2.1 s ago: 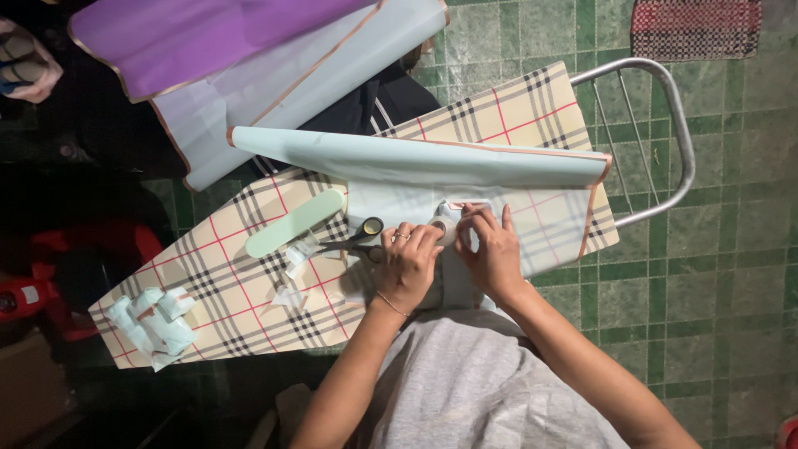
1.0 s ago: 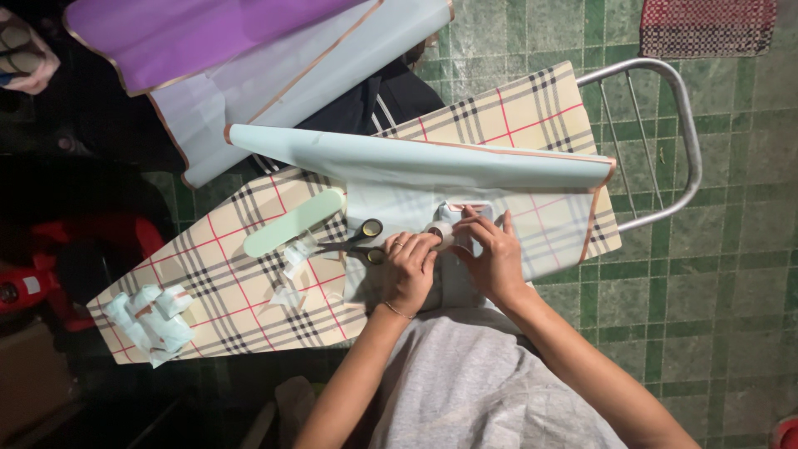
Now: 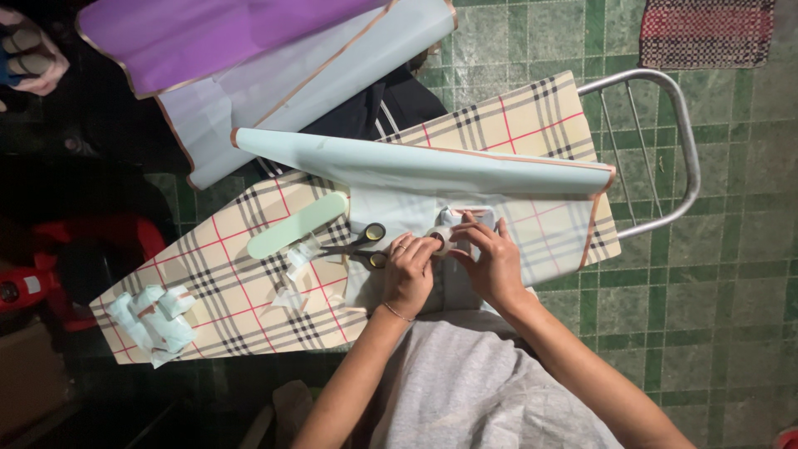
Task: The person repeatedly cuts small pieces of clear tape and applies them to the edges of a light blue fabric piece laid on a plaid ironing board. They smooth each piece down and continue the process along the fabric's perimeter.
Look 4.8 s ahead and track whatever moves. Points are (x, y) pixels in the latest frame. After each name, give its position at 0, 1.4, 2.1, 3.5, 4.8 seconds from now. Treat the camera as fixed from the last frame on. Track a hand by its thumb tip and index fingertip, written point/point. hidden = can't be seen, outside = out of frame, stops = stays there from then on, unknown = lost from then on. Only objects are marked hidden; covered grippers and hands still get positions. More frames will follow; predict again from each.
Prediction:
roll of clear tape: (440, 241) (440, 244) (444, 255) (445, 268) (443, 261)
left hand: (427, 255)/(438, 244) (435, 259)/(438, 245) (446, 274)/(440, 259) (440, 285)/(443, 278) (451, 275)/(429, 266)
right hand: (452, 252)/(454, 238) (458, 242)/(456, 237) (462, 258)/(464, 249) (464, 289)/(467, 260) (470, 256)/(474, 249)

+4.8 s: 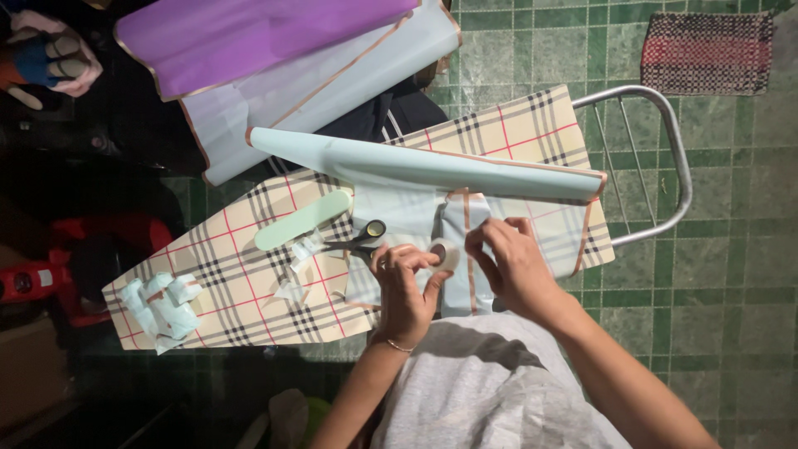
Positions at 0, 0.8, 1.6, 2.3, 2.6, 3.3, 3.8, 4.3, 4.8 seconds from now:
roll of clear tape: (444, 256) (440, 279) (398, 296) (374, 302) (369, 305) (330, 328) (298, 344) (290, 344) (313, 333)
left hand: (451, 270)/(430, 259) (450, 297)/(446, 262) (415, 312)/(400, 262) (392, 311)/(367, 261) (389, 318)/(362, 263) (350, 335)/(307, 298) (314, 349)/(251, 318) (314, 350)/(246, 320) (340, 339)/(276, 307)
right hand: (469, 251)/(473, 244) (454, 237)/(459, 233) (445, 226)/(439, 214) (382, 281)/(381, 270) (376, 268)/(374, 258) (337, 235)/(330, 235) (303, 291)/(301, 285) (303, 279)/(297, 276) (336, 305)/(338, 295)

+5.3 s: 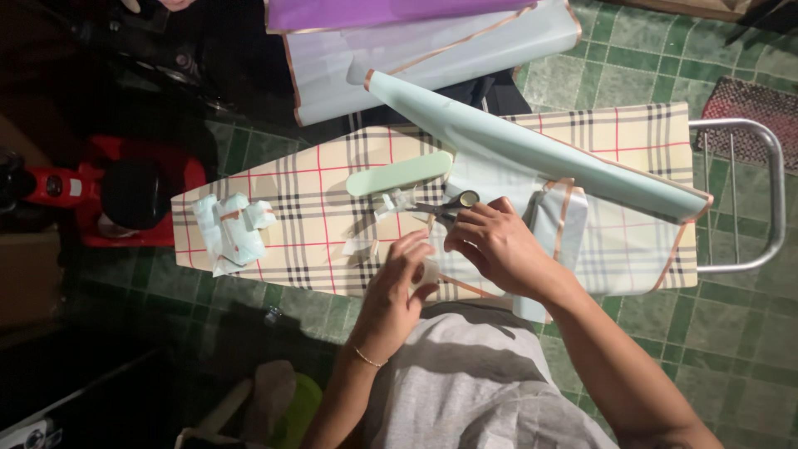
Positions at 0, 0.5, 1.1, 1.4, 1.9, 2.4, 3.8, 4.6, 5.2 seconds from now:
roll of clear tape: (426, 271) (429, 266) (409, 248) (414, 259) (383, 280) (363, 280) hidden (429, 263) (514, 272)
black-handled scissors: (445, 210) (445, 210) (487, 250) (478, 261) (463, 257) (424, 234) (370, 224) (494, 241) (570, 300)
left hand: (432, 283)/(428, 246) (442, 277)/(444, 237) (422, 262)/(418, 222) (424, 278)/(427, 234) (396, 295)/(389, 237) (375, 291)/(355, 237) (370, 313)/(359, 285) (437, 286)/(408, 270) (510, 298)/(503, 297)
right hand: (451, 249)/(451, 247) (468, 225)/(476, 208) (500, 263)/(499, 255) (494, 277)/(494, 269) (482, 268)/(496, 259) (432, 248)/(444, 243) (368, 226)/(372, 209) (462, 269)/(474, 265) (523, 288)/(535, 276)

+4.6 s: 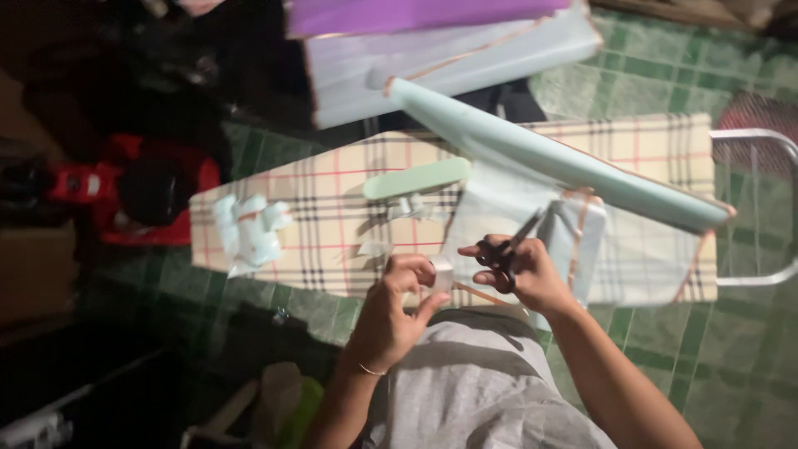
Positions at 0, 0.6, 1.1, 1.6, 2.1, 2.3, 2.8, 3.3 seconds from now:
roll of clear tape: (440, 273) (526, 283) (535, 277) (512, 280) (462, 266) (455, 271) (434, 269) (413, 253)
black-handled scissors: (505, 252) (577, 312) (593, 287) (578, 267) (532, 289) (512, 284) (491, 265) (482, 247)
left hand: (448, 296)/(420, 281) (522, 309)/(515, 308) (517, 307)/(524, 293) (518, 292)/(518, 276) (472, 281)/(482, 229) (465, 285)/(471, 231) (443, 283)/(443, 226) (426, 261)/(407, 213)
right hand: (473, 279)/(485, 276) (534, 299)/(546, 287) (551, 283)/(557, 278) (551, 276)/(559, 264) (529, 300)/(548, 292) (521, 309)/(532, 292) (497, 283)/(509, 279) (488, 268)/(500, 250)

